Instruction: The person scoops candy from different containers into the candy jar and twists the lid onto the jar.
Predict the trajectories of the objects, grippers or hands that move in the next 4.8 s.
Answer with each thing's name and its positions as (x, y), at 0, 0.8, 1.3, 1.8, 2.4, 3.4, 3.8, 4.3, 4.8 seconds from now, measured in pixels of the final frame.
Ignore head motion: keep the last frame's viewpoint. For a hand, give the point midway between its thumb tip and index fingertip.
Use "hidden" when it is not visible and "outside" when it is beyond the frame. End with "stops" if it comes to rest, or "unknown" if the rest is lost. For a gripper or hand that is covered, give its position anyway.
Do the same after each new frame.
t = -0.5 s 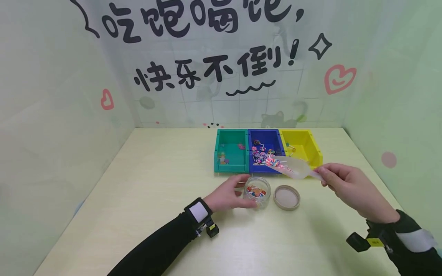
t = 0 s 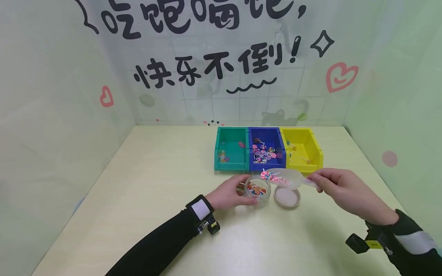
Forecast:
translucent plastic scoop: (287, 179) (280, 179) (282, 177) (282, 180) (281, 172) (300, 139) (305, 131) (308, 130) (312, 134)
bunch of pink swirl lollipop candies: (273, 177) (267, 184) (256, 188) stops
left hand: (252, 187) (252, 187) (253, 187) (253, 186) (246, 178) (224, 148) (216, 141) (213, 143) (215, 146)
right hand: (303, 179) (289, 177) (292, 175) (295, 178) (300, 173) (315, 148) (319, 141) (318, 140) (315, 144)

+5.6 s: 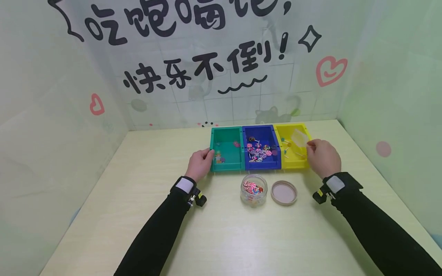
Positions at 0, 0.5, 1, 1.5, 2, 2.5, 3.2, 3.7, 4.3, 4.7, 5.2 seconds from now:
translucent plastic scoop: (300, 139) (296, 143) (292, 151) (290, 151) (293, 149) (294, 146) (300, 141) (304, 139) (307, 140) (304, 140) (299, 143)
left hand: (211, 149) (211, 149) (212, 150) (212, 151) (212, 152) (211, 149) (211, 148) (217, 154) (233, 168) (243, 178) (248, 185)
right hand: (301, 146) (298, 150) (295, 156) (292, 155) (295, 156) (300, 154) (311, 147) (318, 144) (324, 141) (323, 140) (319, 141)

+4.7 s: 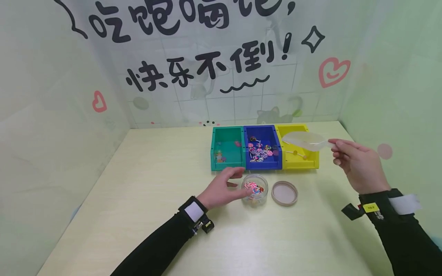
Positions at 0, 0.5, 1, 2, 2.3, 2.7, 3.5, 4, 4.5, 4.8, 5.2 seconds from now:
translucent plastic scoop: (306, 141) (300, 144) (294, 152) (284, 168) (284, 167) (283, 168) (304, 144) (303, 153) stops
left hand: (244, 178) (249, 184) stops
right hand: (325, 141) (321, 142) (312, 147) (299, 157) (299, 157) (299, 157) (316, 148) (310, 158) (312, 161) (319, 157) (306, 157)

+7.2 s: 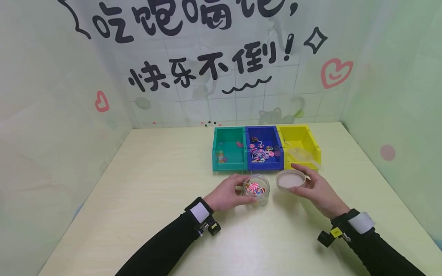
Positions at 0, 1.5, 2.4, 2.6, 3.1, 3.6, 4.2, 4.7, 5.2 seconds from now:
round pinkish jar lid: (291, 180) (259, 180) (257, 183) stops
right hand: (285, 174) (251, 185) stops

